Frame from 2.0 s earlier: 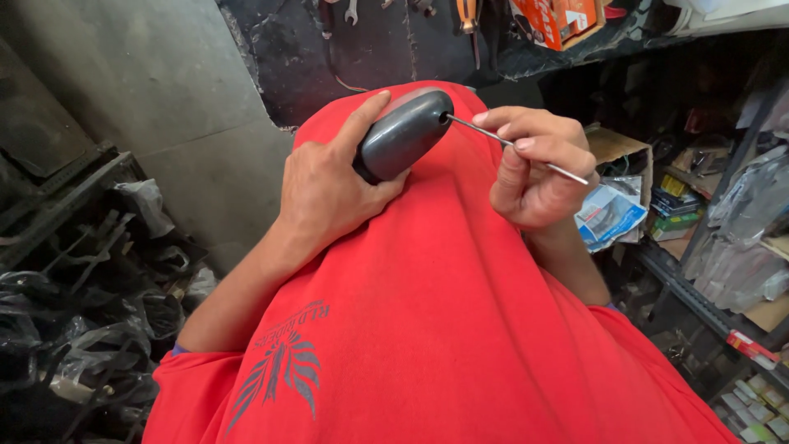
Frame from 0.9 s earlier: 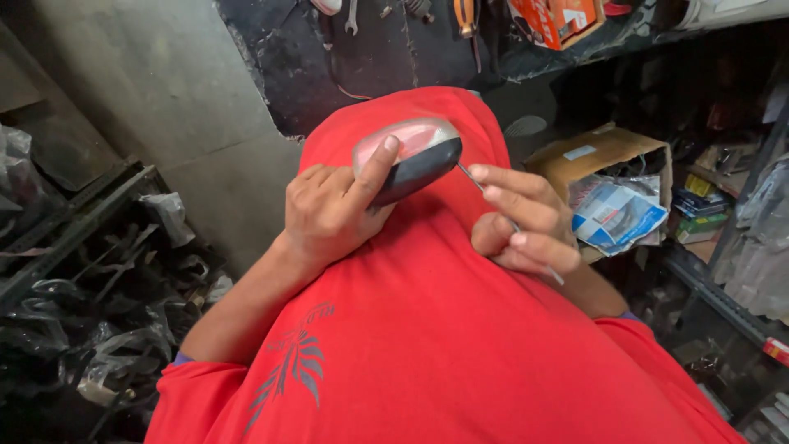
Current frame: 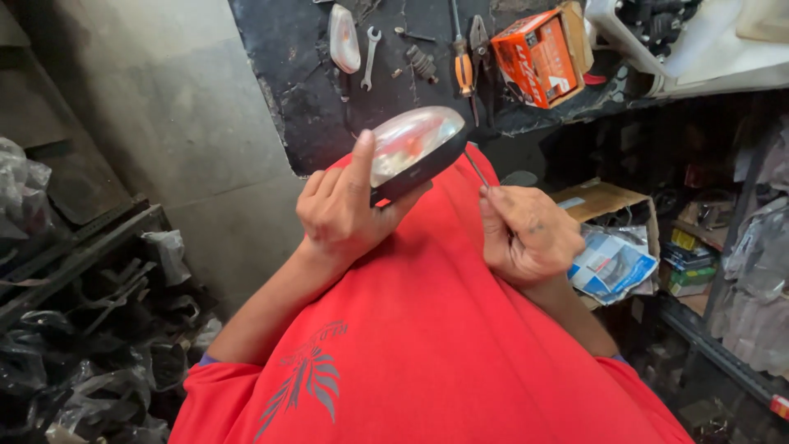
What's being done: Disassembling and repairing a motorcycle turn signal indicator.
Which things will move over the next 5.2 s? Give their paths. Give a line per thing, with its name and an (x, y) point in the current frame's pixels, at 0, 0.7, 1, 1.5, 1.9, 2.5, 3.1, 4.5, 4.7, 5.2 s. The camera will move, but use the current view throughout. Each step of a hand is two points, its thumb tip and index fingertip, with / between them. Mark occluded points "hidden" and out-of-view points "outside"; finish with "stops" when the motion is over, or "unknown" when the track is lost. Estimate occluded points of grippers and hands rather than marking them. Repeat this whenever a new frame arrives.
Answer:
turn signal lamp with clear lens: (413, 144) (406, 148) (399, 180) (390, 189) (387, 181) (402, 173) (373, 152) (384, 155) (383, 159) (400, 167)
black indicator housing with stem: (401, 181) hidden hidden hidden hidden hidden (394, 198) (439, 189) (437, 192) (447, 199)
thin metal screwdriver shaft: (483, 180) (479, 163) (466, 186) (444, 186) (440, 169) hidden hidden (398, 84) (402, 84) (429, 105)
left hand: (423, 179)/(361, 134) (406, 182)/(409, 158) (415, 207)/(403, 143) (408, 210)/(407, 170) (407, 201)/(398, 152) (416, 199)/(406, 132) (394, 180)/(366, 113) (407, 164)/(367, 100) (404, 168)/(368, 104) (438, 204)/(392, 112)
right hand: (487, 197)/(494, 197) (487, 172)/(478, 163) (471, 184)/(471, 182) (453, 184)/(452, 183) (453, 166)/(449, 164) (453, 132)/(451, 131) (496, 151)/(528, 177) (436, 223)/(415, 205) (439, 224)/(410, 212) (433, 222)/(440, 215)

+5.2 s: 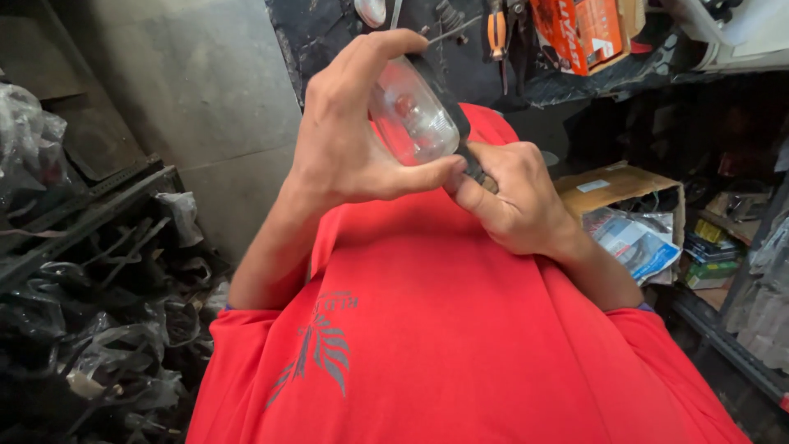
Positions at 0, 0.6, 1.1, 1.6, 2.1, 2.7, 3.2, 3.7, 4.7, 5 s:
turn signal lamp with clear lens: (413, 111) (415, 133) (422, 145) (442, 211) (430, 218) (399, 229) (418, 196) (427, 193) (429, 185) (411, 177)
black indicator housing with stem: (466, 150) (464, 177) (467, 167) (478, 207) (470, 216) (470, 215) (484, 193) (488, 191) (541, 155) (552, 173)
thin metal screwdriver shaft: (452, 31) (473, 69) (447, 112) (416, 139) (420, 141) (417, 158) (449, 99) (453, 89) (408, 89) (436, 83)
left hand: (455, 156)/(408, 38) (447, 181)/(427, 85) (445, 178)/(424, 114) (460, 237)/(422, 192) (443, 241)/(430, 193) (414, 234)/(418, 207) (423, 220)/(443, 164) (435, 222)/(452, 134) (444, 198)/(422, 165) (451, 217)/(359, 179)
right hand: (447, 178)/(455, 173) (451, 216)/(454, 205) (470, 189)/(490, 203) (470, 232)/(488, 223) (473, 243)/(490, 233) (508, 231)/(516, 227) (512, 232)/(487, 220) (512, 236)/(495, 226) (484, 231)/(505, 199) (477, 227)/(509, 210)

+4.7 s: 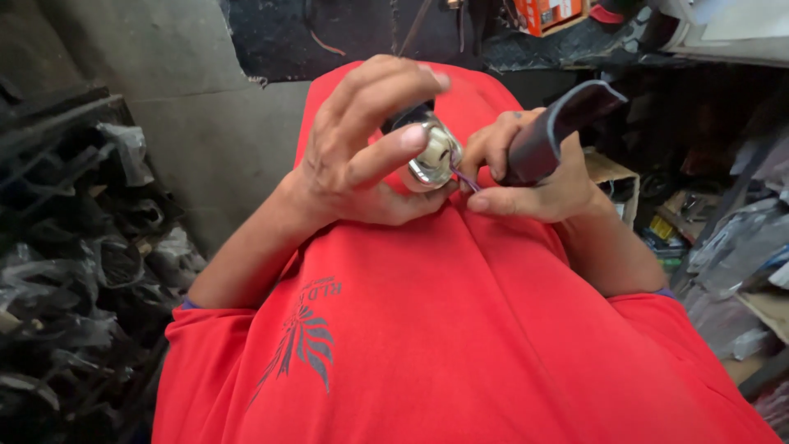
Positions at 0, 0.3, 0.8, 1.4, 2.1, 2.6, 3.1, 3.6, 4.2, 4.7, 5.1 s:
turn signal lamp with clear lens: (425, 150) (407, 138) (409, 130) (410, 157) (414, 160) (419, 150) (403, 126) (356, 126) (385, 125) (381, 138) (381, 131)
black indicator housing with stem: (557, 131) (570, 153) (563, 144) (531, 165) (544, 196) (549, 176) outside outside outside stops
thin metal screwdriver shaft: (417, 25) (452, 22) (514, 17) (514, 75) (549, 89) (507, 28) (445, 23) (389, 18) (501, 113) (495, 128) (488, 122)
left hand: (437, 165)/(426, 127) (442, 187)/(348, 137) (432, 188)/(364, 67) (427, 206)/(392, 97) (426, 220)/(393, 96) (438, 225)/(392, 91) (434, 201)/(379, 74) (405, 167)/(308, 79) (372, 143)/(394, 139) (390, 164)/(392, 109) (397, 161)/(401, 115)
right hand: (476, 207)/(505, 174) (468, 202)/(506, 187) (469, 194)/(502, 172) (438, 136)/(478, 124) (436, 166)/(492, 147) (447, 128)/(500, 116) (453, 27)/(471, 14) (451, 23)/(472, 13) (451, 127)/(413, 107) (427, 121)/(400, 124) (406, 133)/(398, 129)

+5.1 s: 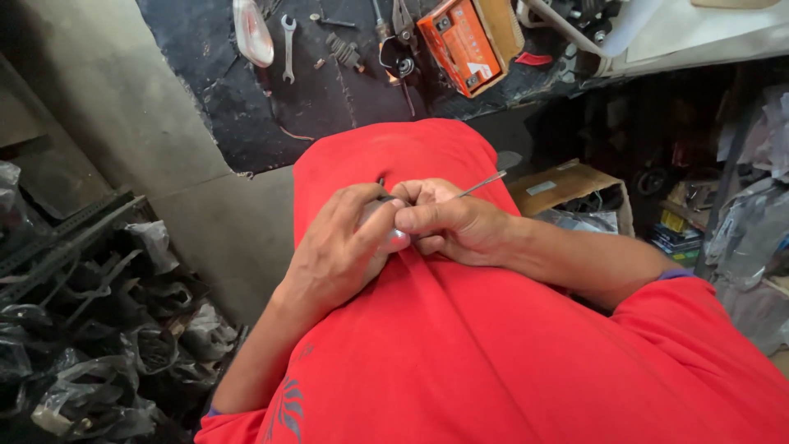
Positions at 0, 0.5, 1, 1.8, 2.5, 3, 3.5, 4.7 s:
turn signal lamp with clear lens: (385, 217) (388, 213) (403, 223) (403, 236) (374, 217) (342, 219) (349, 220) (380, 274)
thin metal screwdriver shaft: (469, 191) (469, 183) (478, 196) (479, 209) (461, 205) (425, 63) (382, 113) hidden
left hand: (403, 237)/(396, 205) (393, 228)/(400, 197) (416, 238)/(421, 204) (405, 234)/(415, 218) (401, 244)/(377, 180) (341, 242)/(351, 172) (334, 235)/(347, 166) (386, 275)/(407, 225)
right hand: (405, 214)/(399, 211) (410, 216)/(395, 208) (431, 216)/(409, 203) (430, 255)/(415, 223) (420, 204)/(420, 200) (404, 90)/(403, 76) (388, 92)/(384, 74) (409, 260)/(392, 264)

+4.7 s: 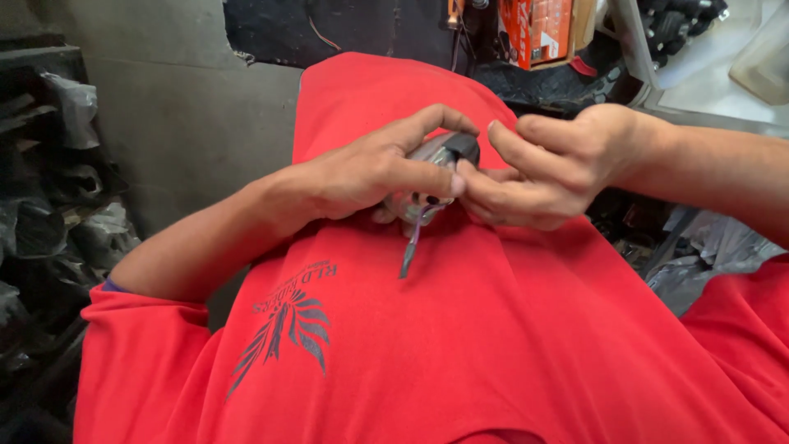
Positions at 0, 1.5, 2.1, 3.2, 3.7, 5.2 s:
turn signal lamp with clear lens: (432, 176) (445, 205) (438, 197) (470, 174) (482, 137) (498, 110)
left hand: (449, 178)/(470, 138) (451, 228)/(489, 176) (440, 190)/(492, 164) (488, 214)/(471, 112) (497, 199)/(467, 71) (481, 182)/(519, 17)
right hand: (477, 171)/(458, 169) (471, 212)/(493, 211) (497, 201)/(487, 199) (481, 158)/(488, 118) (505, 118)/(504, 70) (543, 128)/(568, 67)

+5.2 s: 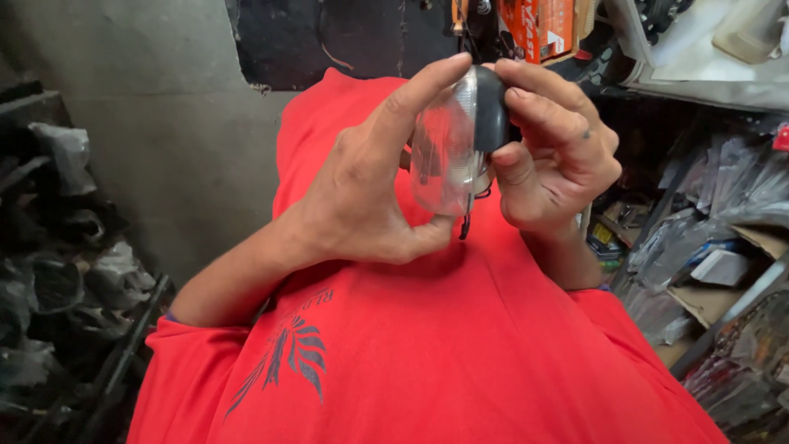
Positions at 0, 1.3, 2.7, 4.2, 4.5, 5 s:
turn signal lamp with clear lens: (454, 142) (450, 56) (440, 5) (425, 17) (411, 34) (399, 66)
long orange-handled screwdriver: (459, 15) (459, 15) (521, 144) (520, 186) (521, 195) (539, 202)
left hand: (451, 209)/(454, 58) (450, 44)/(453, 46) (466, 27)/outside (445, 49)/(443, 18) (431, 65)/(431, 28) (412, 92)/(421, 51)
right hand: (500, 154)/(517, 90) (494, 19)/(513, 19) (533, 204)/(538, 178) (552, 225)/(516, 223) (556, 230)/(519, 243) (583, 233)/(554, 249)

